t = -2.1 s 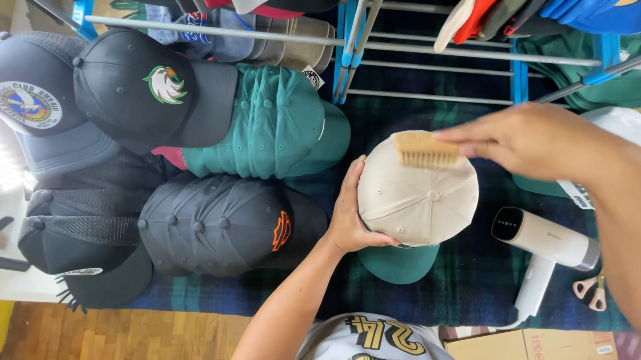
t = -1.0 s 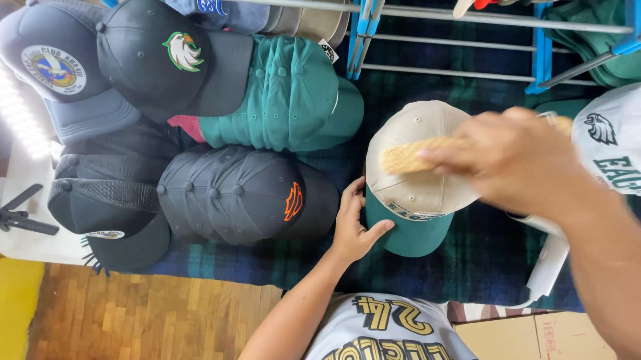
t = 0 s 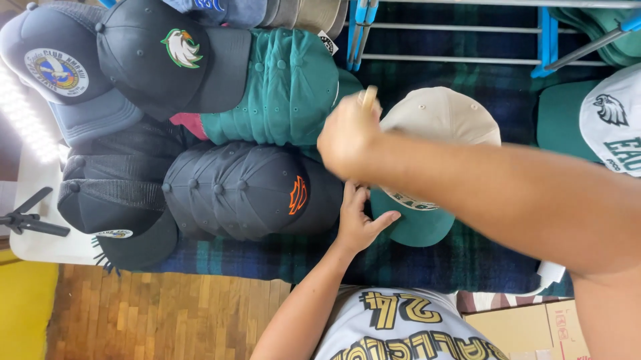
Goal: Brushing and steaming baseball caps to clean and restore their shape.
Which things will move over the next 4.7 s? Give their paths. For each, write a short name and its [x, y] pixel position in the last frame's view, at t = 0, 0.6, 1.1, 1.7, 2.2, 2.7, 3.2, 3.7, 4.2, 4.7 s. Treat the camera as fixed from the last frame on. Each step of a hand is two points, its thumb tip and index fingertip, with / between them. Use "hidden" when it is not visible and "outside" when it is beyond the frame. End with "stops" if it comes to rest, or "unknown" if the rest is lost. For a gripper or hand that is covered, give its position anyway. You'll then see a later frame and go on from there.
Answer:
wooden cleaning brush: [369, 100] [397, 196] [478, 223] [458, 243] [470, 230] [479, 215] [489, 210] [469, 227] [447, 239] [413, 251]
left hand: [395, 214]/[370, 206] [369, 210]/[377, 198] [396, 226]/[360, 177] [392, 224]/[359, 179] [391, 224]/[358, 178] [388, 223]/[356, 179] [387, 223]/[356, 179] [389, 224]/[357, 179] [336, 205]/[368, 189] [329, 204]/[369, 183]
right hand: [354, 140]/[358, 151] [393, 202]/[386, 200] [479, 227]/[484, 222] [456, 251]/[460, 241] [461, 240]/[466, 235] [477, 224]/[479, 216] [488, 219]/[494, 206] [459, 234]/[471, 230] [459, 255]/[437, 241] [423, 266]/[401, 248]

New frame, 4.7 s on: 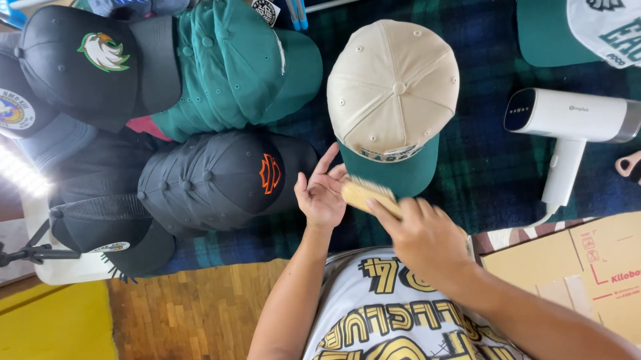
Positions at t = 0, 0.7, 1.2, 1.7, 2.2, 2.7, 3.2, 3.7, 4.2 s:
wooden cleaning brush: [386, 204] [384, 188] [366, 167] [421, 199] [399, 205] [403, 215] [468, 159] [484, 107] [474, 97]
left hand: [298, 175]/[337, 144] [303, 178]/[343, 156] [307, 178]/[344, 155] [306, 178]/[342, 159] [305, 174]/[345, 157] [352, 177]/[349, 158] [365, 178]/[354, 162] stops
right hand: [398, 217]/[374, 203] [398, 200]/[372, 189] [371, 178]/[348, 160] [441, 217]/[416, 203] [412, 220]/[388, 206] [412, 216]/[393, 215] [475, 172]/[482, 147] [488, 130]/[506, 96] [480, 118]/[492, 83]

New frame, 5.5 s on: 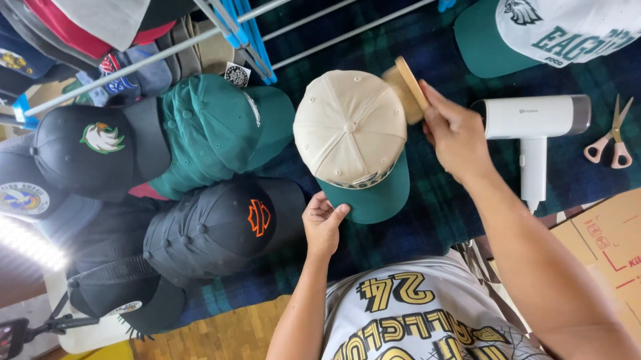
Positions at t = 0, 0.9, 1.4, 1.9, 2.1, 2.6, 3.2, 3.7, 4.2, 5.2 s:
wooden cleaning brush: [416, 98] [354, 196] [354, 222] [441, 176] [389, 221] [466, 161] [430, 190] stops
white handheld steamer: [532, 119] [532, 119] [532, 119] [532, 119] [532, 119] [532, 119] [530, 121] [536, 134] [487, 132] [467, 137]
left hand: [350, 204]/[337, 191] [309, 206]/[327, 193] [291, 210]/[328, 190] [297, 208]/[330, 187] [295, 211]/[326, 190] [345, 211]/[331, 195] [356, 211]/[338, 198] stops
right hand: [432, 109]/[421, 85] [372, 213]/[340, 199] [365, 232]/[339, 220] [441, 189]/[440, 189] [394, 233]/[386, 227] [469, 183]/[464, 162] [518, 151]/[540, 150] [503, 175]/[501, 174] [462, 176]/[464, 164] [457, 172]/[452, 170]

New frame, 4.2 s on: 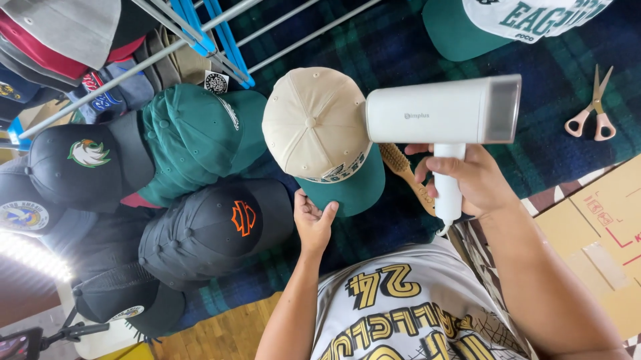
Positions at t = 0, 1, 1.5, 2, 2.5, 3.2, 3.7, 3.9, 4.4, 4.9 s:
white handheld steamer: [446, 114] [435, 122] [437, 108] [344, 89] [428, 67] [418, 59] [370, 17] [318, 34] [290, 40] [288, 44]
right hand: [423, 160]/[427, 148] [428, 156]/[424, 155] [429, 150]/[426, 148] [352, 142]/[365, 119] [443, 84]/[432, 105] [436, 72]/[419, 97] [399, 25]/[399, 51] [341, 55]/[353, 62] [305, 56]/[339, 72] [307, 64]/[334, 75]

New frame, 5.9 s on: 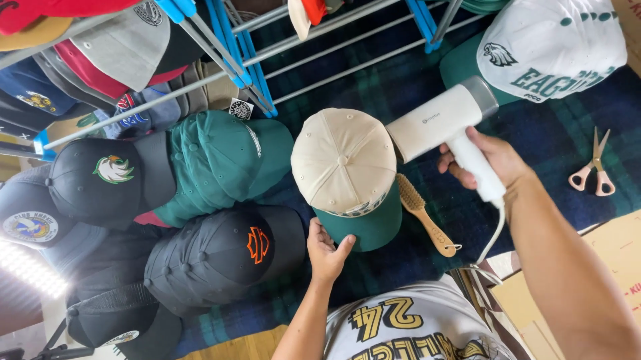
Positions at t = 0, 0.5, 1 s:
white handheld steamer: [443, 120] [457, 194] [403, 209]
right hand: [471, 130]/[442, 152] [470, 210]/[432, 213] [410, 249]/[427, 271]

